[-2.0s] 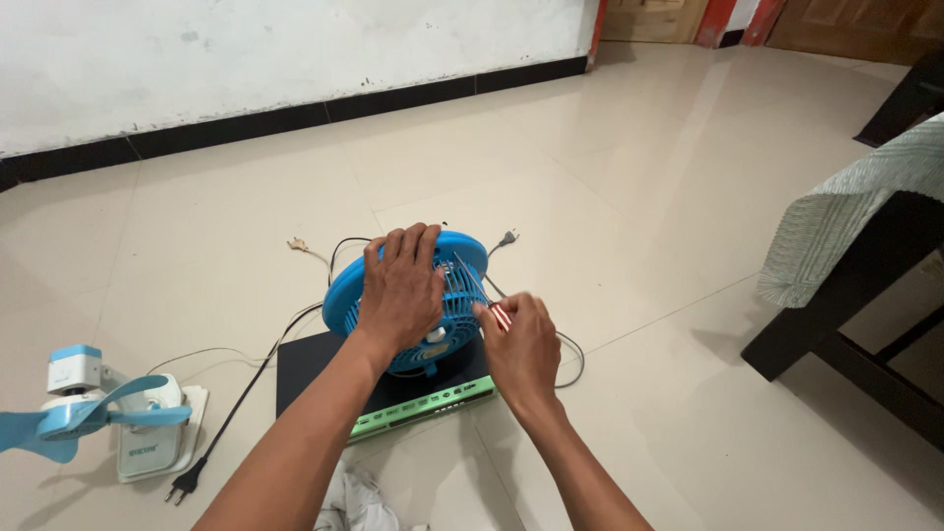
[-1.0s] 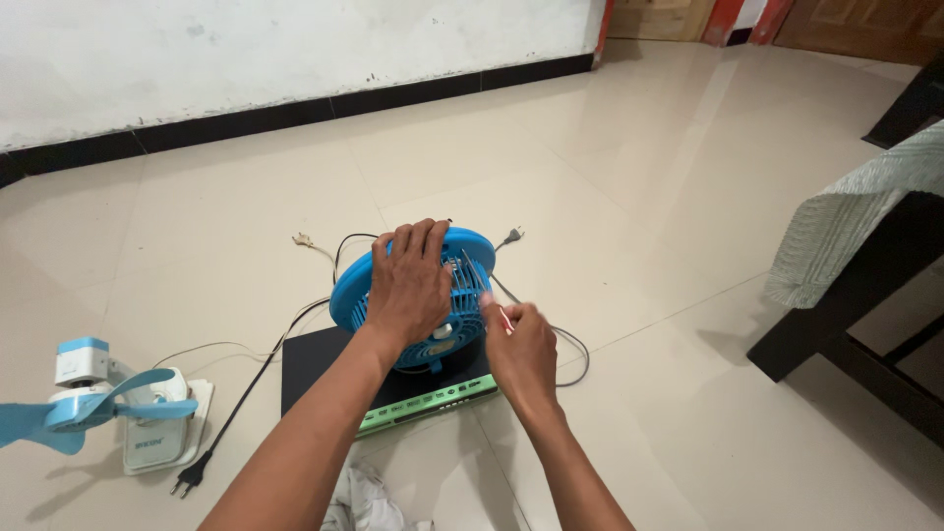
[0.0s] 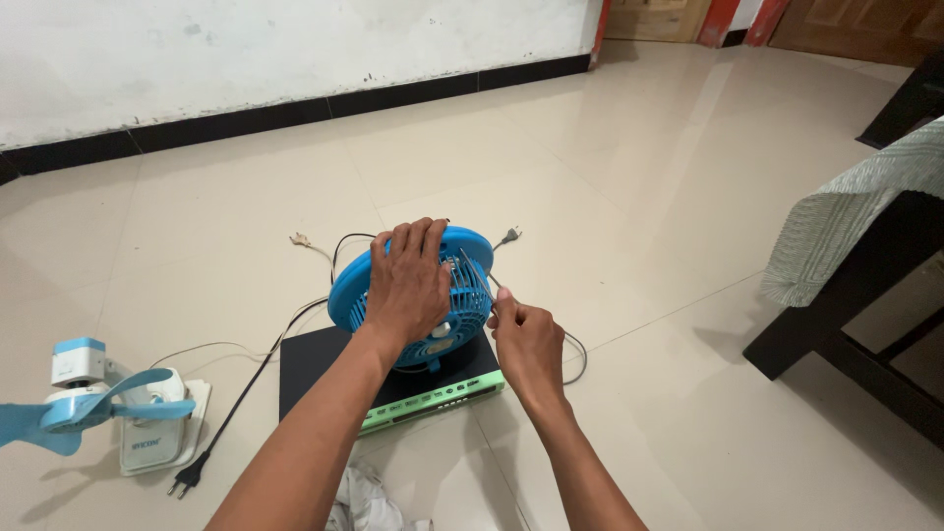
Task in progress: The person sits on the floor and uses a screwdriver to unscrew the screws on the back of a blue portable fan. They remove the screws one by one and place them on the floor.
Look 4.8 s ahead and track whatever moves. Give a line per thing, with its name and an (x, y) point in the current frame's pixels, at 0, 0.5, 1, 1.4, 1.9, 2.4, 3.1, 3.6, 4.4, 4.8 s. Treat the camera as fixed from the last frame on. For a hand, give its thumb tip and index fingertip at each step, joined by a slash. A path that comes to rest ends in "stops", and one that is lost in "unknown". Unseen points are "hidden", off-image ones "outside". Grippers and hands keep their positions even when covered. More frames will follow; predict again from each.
screwdriver with red and white handle: (496, 302) (496, 298) (500, 303) (506, 311) (537, 346) (607, 357) (663, 421) (672, 423) (551, 335) (468, 334)
small dark screw: hidden hidden hidden hidden hidden (564, 291) hidden hidden (636, 386) (636, 386)
left hand: (447, 267)/(442, 223) (449, 267)/(444, 222) (450, 266)/(445, 221) (451, 267)/(446, 221) (474, 290)/(485, 252) (567, 298)/(566, 294) (620, 370)/(622, 371) (625, 376)/(634, 365) (474, 282)/(473, 274) (331, 289)/(317, 262)
right hand: (495, 291)/(494, 325) (492, 294)/(497, 331) (492, 300)/(506, 321) (506, 314)/(511, 332) (538, 344)/(533, 362) (613, 360)/(596, 388) (671, 419)/(661, 447) (683, 417)/(669, 442) (556, 340)/(540, 356) (472, 342)/(460, 363)

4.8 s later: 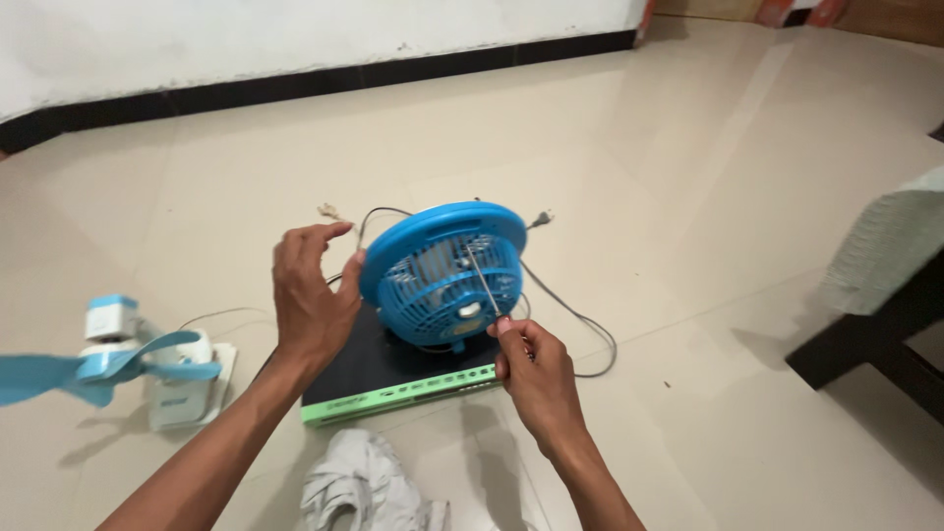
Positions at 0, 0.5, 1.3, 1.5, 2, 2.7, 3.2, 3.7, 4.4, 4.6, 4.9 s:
screwdriver with red and white handle: (499, 314) (460, 310) (453, 306) (453, 306) (449, 309) (451, 303) (450, 307) (454, 303) (451, 307) stops
left hand: (363, 255)/(351, 226) (396, 260)/(390, 219) (407, 258)/(403, 225) stops
right hand: (502, 322)/(488, 343) (465, 315)/(453, 340) (454, 308)/(450, 333) (452, 311)/(451, 330) (446, 317)/(448, 333) (454, 302)/(455, 335) (445, 312)/(461, 325) (454, 306)/(455, 339) (455, 304)/(447, 343) (442, 310)/(461, 326) (454, 302)/(445, 341)

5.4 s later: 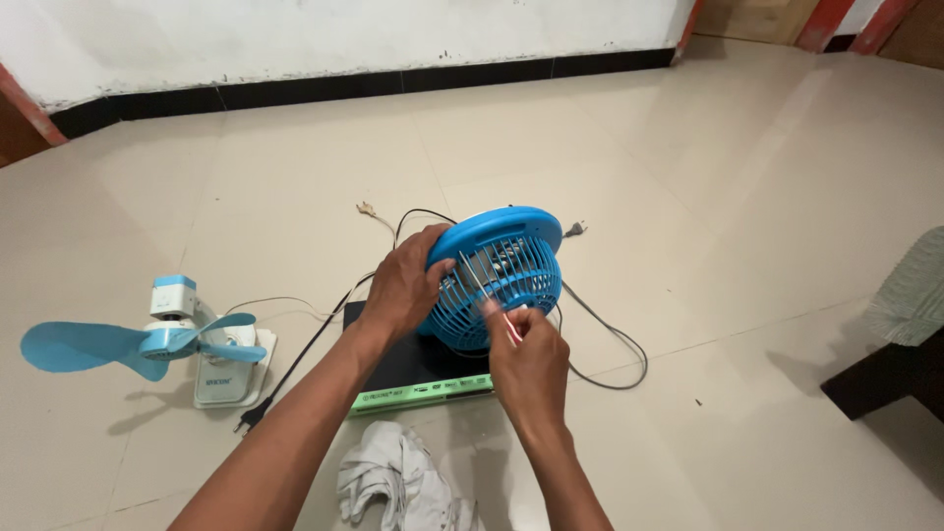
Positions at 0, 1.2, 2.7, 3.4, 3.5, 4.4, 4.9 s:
right hand: (496, 302)/(499, 331) (488, 306)/(509, 322) (487, 313)/(513, 325) (499, 309)/(505, 334) (502, 309)/(501, 337) (489, 320)/(514, 328) (494, 319)/(516, 327)

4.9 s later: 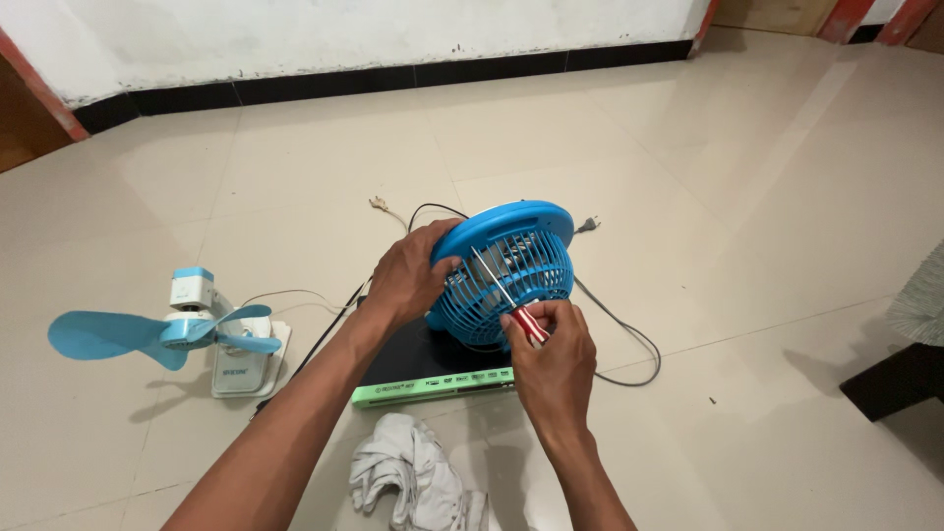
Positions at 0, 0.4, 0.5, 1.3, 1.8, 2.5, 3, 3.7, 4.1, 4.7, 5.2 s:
round blue portable fan: (500, 273) (490, 271) (490, 271) (490, 271) (490, 271) (490, 271) (490, 271) (490, 271) (490, 271) (464, 278) (461, 277)
screwdriver with red and white handle: (513, 305) (508, 303) (505, 304) (518, 324) (633, 385) (727, 461) (718, 448) (599, 390) (534, 363) (575, 386) (605, 397)
small dark screw: hidden hidden hidden (468, 258) hidden hidden hidden (677, 392) stops
left hand: (458, 263)/(459, 223) (425, 260)/(414, 245) (439, 271)/(436, 271) (471, 254)/(472, 280) (618, 273)/(613, 283) (678, 402)/(670, 401) (680, 397)/(667, 390) (517, 317)/(520, 303) (400, 292)/(384, 255) (551, 241)/(528, 203) (532, 233)/(507, 218)
right hand: (506, 313)/(527, 321) (510, 310)/(519, 331) (505, 317)/(523, 329) (511, 338)/(532, 347) (629, 397)/(634, 405) (721, 460)/(713, 482) (715, 450)/(703, 470) (600, 401)/(587, 412) (536, 372)/(533, 389) (577, 396)/(566, 409) (609, 406)/(594, 417)

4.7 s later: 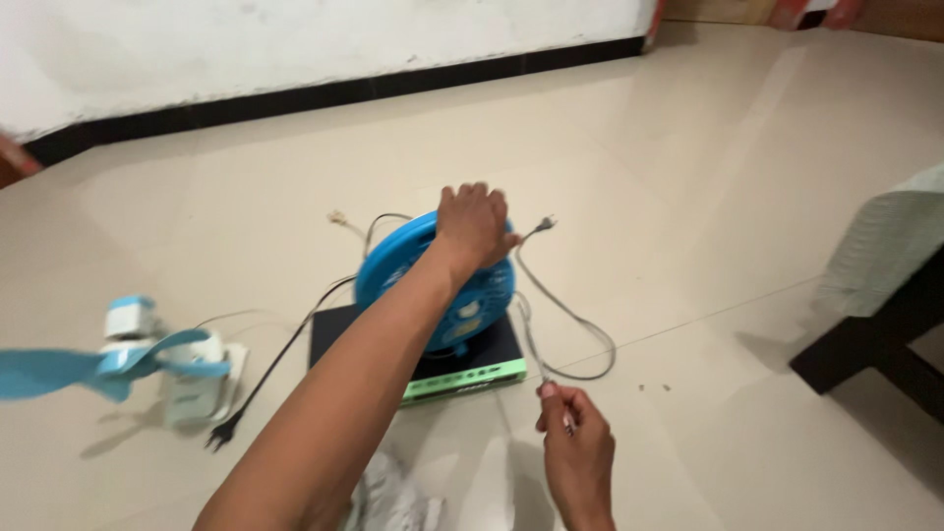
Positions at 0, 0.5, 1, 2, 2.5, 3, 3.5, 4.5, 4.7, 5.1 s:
round blue portable fan: (437, 280) (432, 280) (434, 262) (401, 287) (397, 291) (416, 299) (429, 282) (419, 268) stops
screwdriver with red and white handle: (544, 379) (576, 389) (563, 348) (536, 295) (508, 279) (522, 247) (499, 194) (465, 253) stops
left hand: (518, 241)/(495, 205) (501, 234)/(476, 221) (441, 200)/(417, 196) (352, 231)/(356, 242) (410, 219)/(383, 223) (431, 220)/(417, 227) (417, 216)/(403, 210) (436, 212)/(407, 176) stops
right hand: (546, 388)/(538, 402) (579, 397)/(567, 409) (567, 356)/(553, 367) (536, 296)/(530, 314) (497, 277)/(494, 305) (502, 256)/(511, 288) (487, 210)/(501, 236) (473, 257)/(464, 278) (475, 255)/(465, 275) (470, 250)/(459, 276)

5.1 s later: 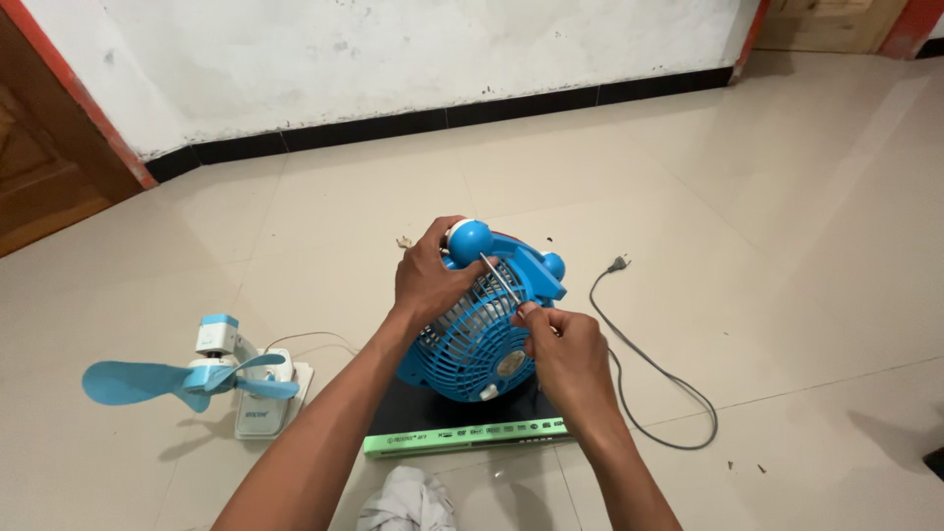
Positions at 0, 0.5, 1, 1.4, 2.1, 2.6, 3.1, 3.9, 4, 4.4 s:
right hand: (527, 308)/(514, 333) (526, 299)/(520, 333) (528, 294)/(525, 318) (518, 311)/(532, 316) (517, 298)/(540, 319) (518, 288)/(524, 336) (506, 311)/(530, 313) (511, 307)/(540, 311) (510, 307)/(541, 312) (521, 292)/(529, 337)

